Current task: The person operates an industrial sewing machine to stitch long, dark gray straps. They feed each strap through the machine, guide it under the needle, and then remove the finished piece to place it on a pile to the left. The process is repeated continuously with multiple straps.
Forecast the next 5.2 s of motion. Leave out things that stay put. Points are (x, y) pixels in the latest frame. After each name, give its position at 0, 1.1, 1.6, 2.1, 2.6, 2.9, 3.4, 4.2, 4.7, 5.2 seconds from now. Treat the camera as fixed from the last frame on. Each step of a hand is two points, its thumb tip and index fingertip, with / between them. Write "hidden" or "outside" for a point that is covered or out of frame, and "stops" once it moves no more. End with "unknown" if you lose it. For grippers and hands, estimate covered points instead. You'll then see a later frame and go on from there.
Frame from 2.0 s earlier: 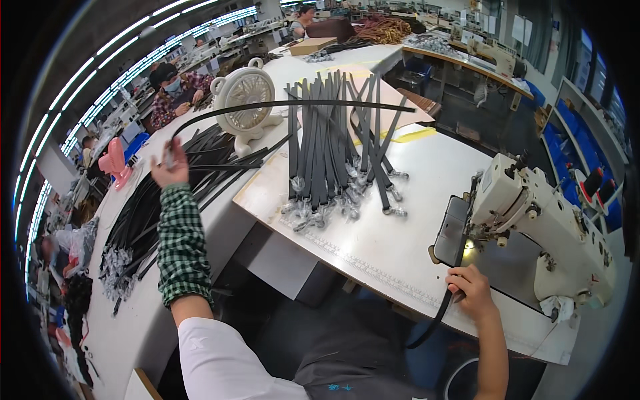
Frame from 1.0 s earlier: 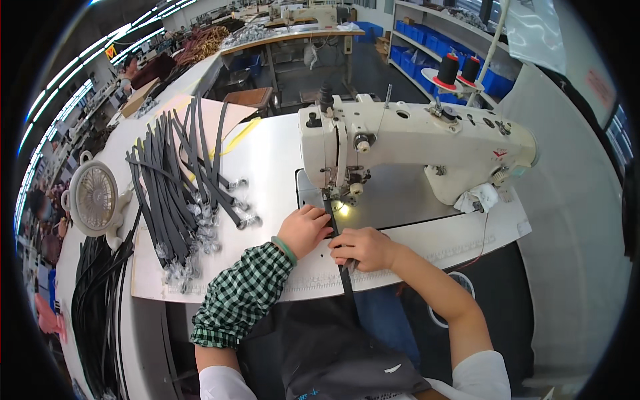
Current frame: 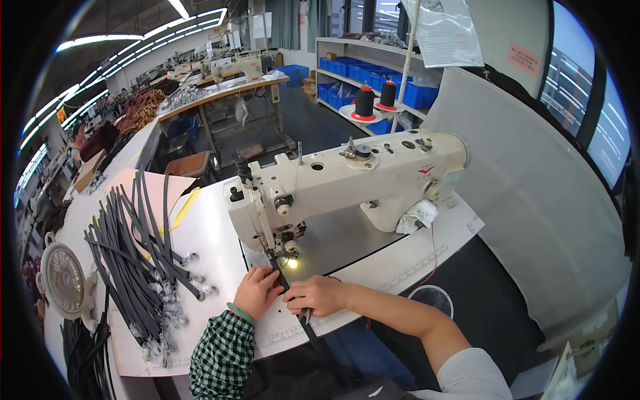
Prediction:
dark gray strap with metal clasp: (286, 287) (288, 284) (284, 279) (282, 275) (276, 264) (274, 258) (271, 250) (223, 213) (219, 228) (213, 234)
thread snips on a red string: (305, 315) (312, 314) (311, 314) (311, 313) (320, 313) (342, 304) (366, 290) hidden hidden hidden
left hand: (280, 291)/(277, 274) (283, 288)/(279, 266) (283, 287)/(279, 265) (285, 289)/(279, 267) (278, 284)/(278, 275) (274, 274)/(276, 268) (263, 251)/(267, 247) (262, 258)/(256, 254) (269, 262)/(267, 259) (266, 265)/(264, 262)
right hand: (297, 313)/(297, 309) (302, 308)/(299, 307) (301, 308)/(296, 305) (302, 308)/(296, 305) (311, 307)/(312, 304) (330, 297)/(330, 295) (351, 278)/(347, 275) (473, 149)/(472, 154) (475, 147)/(473, 154) (468, 163)/(462, 166)

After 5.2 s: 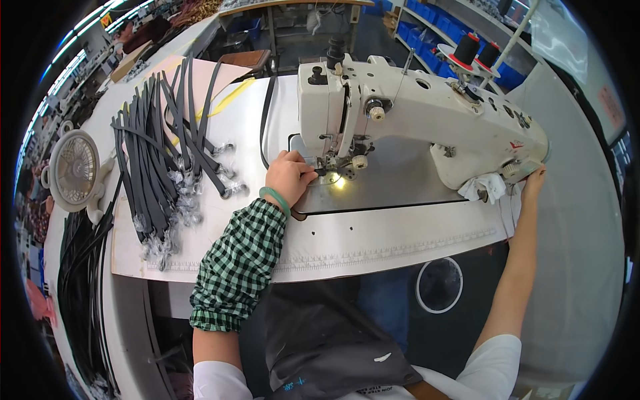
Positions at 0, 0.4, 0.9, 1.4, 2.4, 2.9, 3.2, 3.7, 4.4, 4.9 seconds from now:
dark gray strap with metal clasp: (263, 126) (262, 125) (260, 125) (264, 123) (269, 163) (283, 183) (295, 230) (345, 269) (343, 265) (339, 235)
thread snips on a red string: hidden hidden hidden hidden hidden (456, 217) (372, 235) (351, 241) (354, 253) (354, 253)
left hand: (312, 176)/(311, 171) (311, 174)/(310, 170) (312, 172)/(311, 166) (314, 170)/(312, 165) (328, 209)/(328, 207) (339, 222)/(331, 212) (340, 251)/(336, 244) (352, 303)/(347, 302) (339, 304)/(322, 298) (325, 211)/(327, 190)
right hand: (541, 163)/(533, 162) (549, 147)/(543, 150) (551, 150)/(546, 151) (554, 139)/(553, 144) (548, 168)/(541, 167) (448, 204)/(447, 203) (367, 229)/(361, 220) (339, 237)/(333, 228) (343, 251)/(338, 245) (346, 250)/(339, 245)

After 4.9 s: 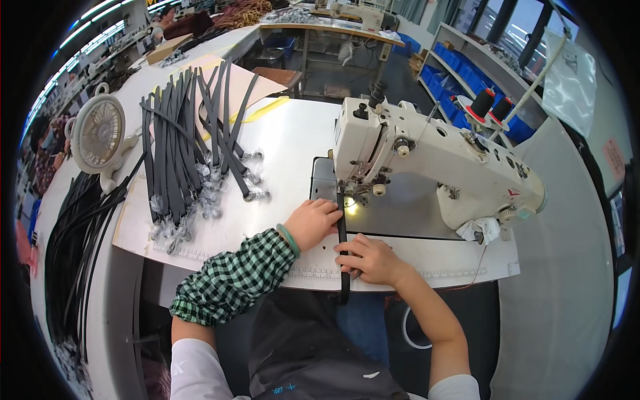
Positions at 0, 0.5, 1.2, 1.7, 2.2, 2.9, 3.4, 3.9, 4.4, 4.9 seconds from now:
dark gray strap with metal clasp: (344, 255) (344, 229) (343, 224) (342, 225) (343, 224) (342, 220) (342, 213) (341, 206) (341, 195) (342, 196)
thread snips on a red string: (356, 273) (363, 269) (358, 273) (356, 274) (356, 274) (356, 274) (359, 273) (357, 250) (387, 249) hidden
left hand: (334, 232)/(340, 213) (337, 233)/(343, 208) (339, 232)/(342, 209) (337, 232)/(340, 209) (335, 232)/(340, 208) (335, 232)/(339, 209) (333, 232)/(339, 210) (330, 222)/(339, 214) (337, 217)/(338, 207) (337, 217)/(341, 207)
right hand: (348, 269)/(344, 263) (349, 267)/(347, 255) (347, 267)/(343, 258) (346, 269)/(342, 259) (345, 270)/(343, 260) (344, 270)/(343, 261) (356, 266)/(343, 256) (362, 248)/(341, 233) (395, 237)/(387, 218) (550, 190)/(550, 191)

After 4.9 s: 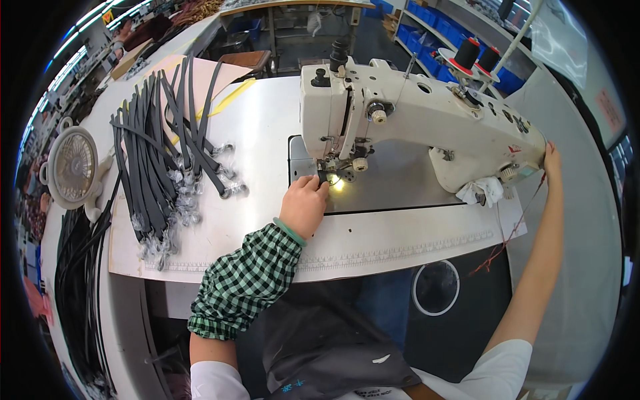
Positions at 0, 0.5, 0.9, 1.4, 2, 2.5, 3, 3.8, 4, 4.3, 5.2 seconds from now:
left hand: (321, 198)/(323, 187) (315, 195)/(322, 186) (316, 195)/(324, 184) (317, 191)/(319, 184) (313, 191)/(319, 182) stops
right hand: (547, 141)/(547, 142) (543, 159)/(540, 158) (544, 157)/(539, 158) (544, 144)/(540, 148) (544, 140)/(543, 143) (543, 147)/(538, 154) (541, 159)/(535, 158) (542, 149)/(540, 152) (541, 151)/(536, 155) (538, 163)/(531, 164) (541, 157)/(535, 156)

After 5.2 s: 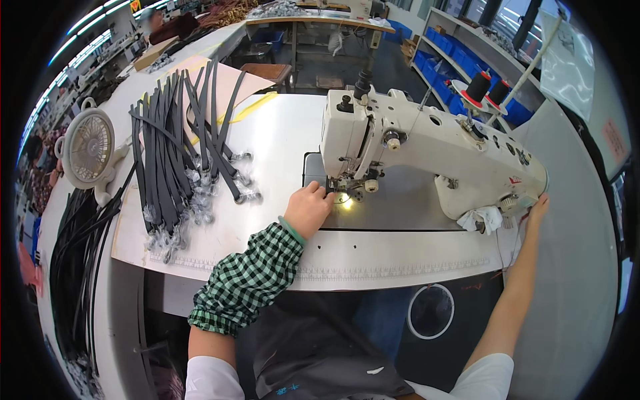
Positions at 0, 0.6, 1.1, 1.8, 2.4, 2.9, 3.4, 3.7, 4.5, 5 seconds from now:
dark gray strap with metal clasp: (330, 187) (310, 128) (317, 127) (317, 127) hidden hidden hidden hidden hidden hidden
dark gray strap with metal clasp: (219, 158) (219, 158) (224, 181) (307, 259) (320, 268) (308, 268) (319, 269) (327, 270) (323, 273) (322, 273)
left hand: (325, 201)/(326, 197) (301, 176)/(303, 170) (272, 247)/(277, 240) (277, 200)/(290, 175) (319, 219)/(323, 202) (315, 215)/(320, 204) (312, 213)/(327, 200) (325, 211)/(336, 198) (321, 210)/(334, 197) (319, 210)/(332, 198)
right hand: (543, 189)/(538, 188) (541, 190)/(536, 188) (444, 228)/(434, 227) (319, 333)/(316, 339) (474, 237)/(474, 225) (543, 172)/(540, 175) (538, 161)/(535, 170) (542, 201)/(540, 199) (551, 175)/(549, 179) (541, 204)/(542, 202)

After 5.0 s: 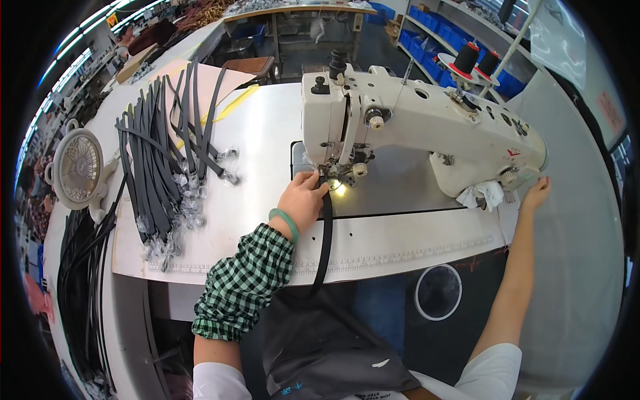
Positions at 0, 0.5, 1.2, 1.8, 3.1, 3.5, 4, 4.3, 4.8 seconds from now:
dark gray strap with metal clasp: (323, 264) (320, 263) (321, 266) (325, 262) (322, 265) (324, 263) (324, 264) (336, 261) (336, 255)
left hand: (314, 199)/(327, 185) (313, 200)/(326, 186) (312, 201)/(324, 188) (318, 197)/(329, 184) (314, 200)/(324, 184) (320, 197)/(329, 185) (317, 198)/(327, 185) (320, 206)/(326, 200) (319, 207)/(323, 198)
right hand: (545, 178)/(545, 176) (547, 145)/(546, 148) (549, 143)/(545, 146) (550, 142)/(550, 145) (543, 146)/(539, 155) (550, 162)/(544, 165) (540, 169)/(532, 167) (537, 174)/(540, 171) (338, 262)/(328, 252)

